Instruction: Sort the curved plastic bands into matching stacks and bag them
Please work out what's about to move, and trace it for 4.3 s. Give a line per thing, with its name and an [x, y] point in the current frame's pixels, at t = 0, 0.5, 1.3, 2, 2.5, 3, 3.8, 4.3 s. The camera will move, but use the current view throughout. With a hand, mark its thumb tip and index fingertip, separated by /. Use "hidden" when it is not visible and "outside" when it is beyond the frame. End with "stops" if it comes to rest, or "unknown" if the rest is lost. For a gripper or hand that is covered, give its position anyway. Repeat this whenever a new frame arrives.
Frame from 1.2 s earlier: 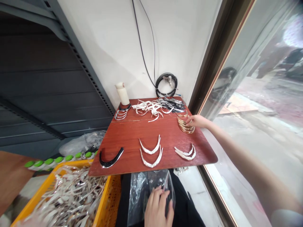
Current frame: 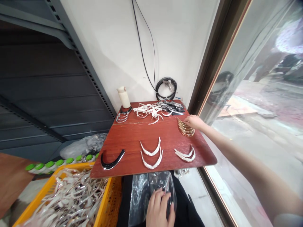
bunch of gold curved bands: [184, 123] [185, 123] [185, 123] [186, 123] [186, 122] [186, 121] [187, 120] [189, 118]
right hand: [184, 122]/[183, 123] [185, 124]/[183, 121] [186, 124]/[184, 122] [186, 122]/[186, 123] [184, 122]/[185, 123] [189, 119]/[190, 116] [190, 119]/[193, 120] [193, 116]/[194, 118]

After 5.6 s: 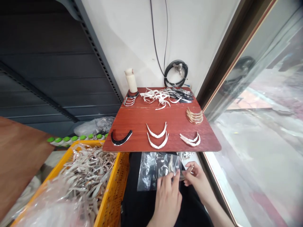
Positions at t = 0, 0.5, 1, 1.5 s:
clear plastic zip bag: [159, 170] [159, 178] [161, 175] [162, 188]
bunch of gold curved bands: hidden [170, 173] [169, 173] [162, 183]
left hand: [172, 188]/[179, 170] [176, 198]/[182, 176] [179, 206]/[183, 177] [185, 211]/[189, 182]

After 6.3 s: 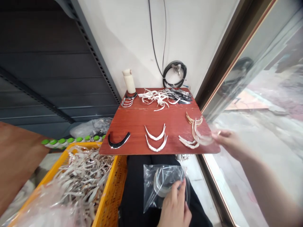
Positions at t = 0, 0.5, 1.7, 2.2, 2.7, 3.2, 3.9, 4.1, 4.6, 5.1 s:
clear plastic zip bag: [164, 185] [165, 185] [175, 188] [176, 191] [175, 192] [178, 195] [172, 188] [175, 187] [173, 186] [173, 186]
bunch of gold curved bands: [160, 183] [160, 184] [164, 190] [165, 194] [165, 199] [164, 200] [158, 183] stops
bunch of gold curved bands: [197, 143] [198, 204] [183, 183] [184, 186] [185, 188] [181, 190] [178, 185] stops
left hand: [180, 208]/[184, 181] [182, 209]/[184, 181] [162, 182]/[154, 166] [161, 190]/[151, 180] [158, 197]/[157, 186] [161, 189]/[161, 184] [157, 185]/[159, 175] [166, 190]/[163, 177] [149, 177]/[157, 172] [150, 179]/[156, 172]

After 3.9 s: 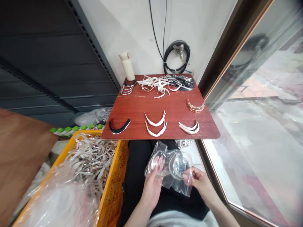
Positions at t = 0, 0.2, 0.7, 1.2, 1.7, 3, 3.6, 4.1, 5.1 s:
clear plastic zip bag: [170, 168] [173, 168] [170, 167] [171, 167] [172, 168] [165, 167] [162, 165] [159, 164] [159, 163]
bunch of gold curved bands: [157, 165] [159, 164] [157, 163] [157, 163] [162, 166] [154, 164] [149, 163] stops
bunch of gold curved bands: [176, 166] [179, 164] [177, 167] [178, 165] [177, 166] [166, 164] [160, 163] [156, 160] [158, 160]
left hand: [156, 166]/[158, 158] [164, 170]/[162, 159] [148, 159]/[156, 155] [150, 160]/[155, 156] [155, 161]/[159, 158] [160, 164]/[161, 159] [158, 164]/[160, 161] [157, 164]/[160, 160] [162, 170]/[158, 169]
right hand: [184, 176]/[187, 176] [186, 174]/[188, 175] [184, 177]/[186, 180] [187, 174]/[189, 176] [183, 176]/[185, 179] [171, 179]/[167, 174] [170, 176]/[167, 172] [202, 132]/[197, 130] [204, 105]/[205, 109]

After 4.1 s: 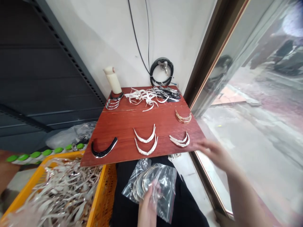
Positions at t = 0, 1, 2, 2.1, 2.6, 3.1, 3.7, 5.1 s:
bunch of gold curved bands: [140, 186] [142, 186] [144, 189] [144, 190] [143, 189] [143, 190] [143, 190] [145, 195]
bunch of gold curved bands: [183, 119] [186, 120] [192, 122] [192, 121] [192, 122] [192, 122] [196, 124] [186, 197]
left hand: [151, 187]/[153, 182] [156, 194]/[152, 193] [183, 218]/[181, 226] [184, 211]/[181, 210] [176, 195]/[175, 197] [175, 195]/[176, 198] [175, 195]/[176, 198] [172, 197]/[175, 205]
right hand: [193, 147]/[188, 145] [191, 116]/[193, 119] [199, 124]/[200, 124] [199, 124]/[198, 124] [203, 126]/[201, 126] [201, 125]/[200, 126] [204, 129]/[203, 129] [200, 208]/[197, 206]

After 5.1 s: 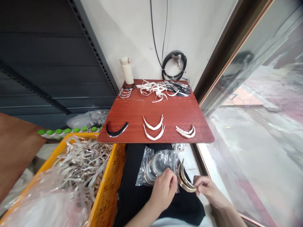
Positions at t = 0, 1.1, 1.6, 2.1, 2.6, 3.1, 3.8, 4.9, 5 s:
clear plastic zip bag: [158, 167] [162, 175] [164, 180] [164, 179] [164, 177] [164, 158] [173, 142] [178, 183] [178, 182]
bunch of gold curved bands: [149, 172] [150, 181] hidden hidden hidden hidden hidden hidden hidden
bunch of gold curved bands: [156, 166] [157, 174] hidden hidden hidden hidden hidden hidden hidden
bunch of gold curved bands: [186, 180] [175, 172] [172, 177] [170, 178] [169, 183] [165, 158] [171, 152] hidden hidden
left hand: [173, 177]/[175, 184] [177, 181]/[180, 182] [170, 159]/[169, 164] [174, 161]/[175, 165] [177, 164]/[177, 166] [148, 147]/[155, 146] [163, 155]/[163, 144] [166, 187]/[167, 185] [166, 184]/[165, 181]
right hand: [198, 190]/[195, 189] [184, 189]/[181, 189] [181, 190]/[179, 193] [174, 191]/[170, 189] [185, 181]/[175, 178] [184, 156]/[185, 155] [195, 121]/[199, 118] [189, 172]/[188, 173] [189, 172]/[187, 173]

